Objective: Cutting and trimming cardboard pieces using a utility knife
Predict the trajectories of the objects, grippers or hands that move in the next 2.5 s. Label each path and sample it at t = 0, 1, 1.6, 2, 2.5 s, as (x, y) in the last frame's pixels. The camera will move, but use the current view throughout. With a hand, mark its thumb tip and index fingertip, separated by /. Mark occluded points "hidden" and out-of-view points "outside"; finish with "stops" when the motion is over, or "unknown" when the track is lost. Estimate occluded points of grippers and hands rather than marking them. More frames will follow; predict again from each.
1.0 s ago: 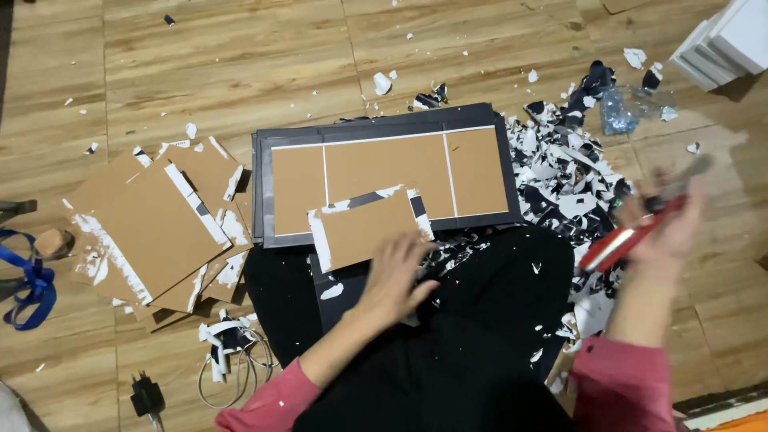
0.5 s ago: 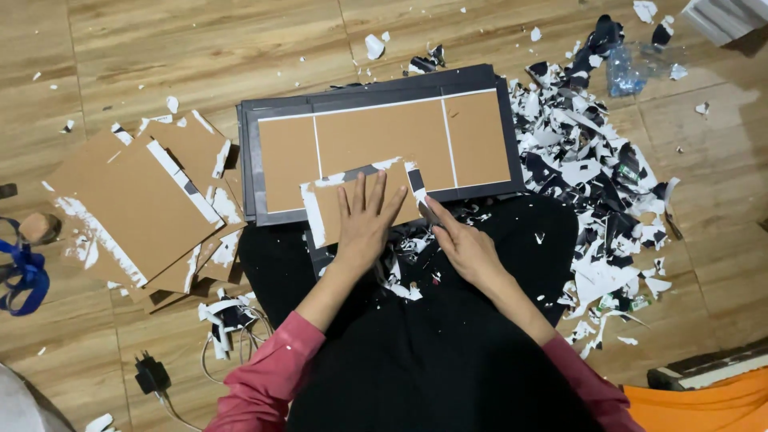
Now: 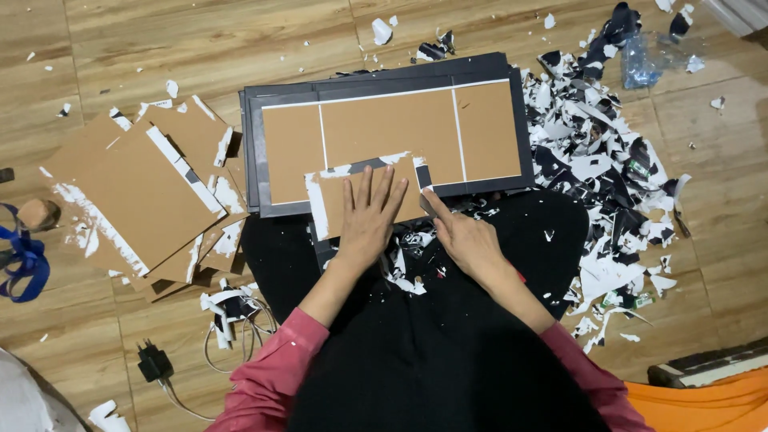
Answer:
left hand: (383, 221)/(406, 180) (392, 221)/(402, 177) outside/(62, 431) (78, 395)/(148, 389) (400, 229)/(390, 158)
right hand: (437, 224)/(426, 194) (436, 221)/(422, 192) (436, 208)/(425, 182) stops

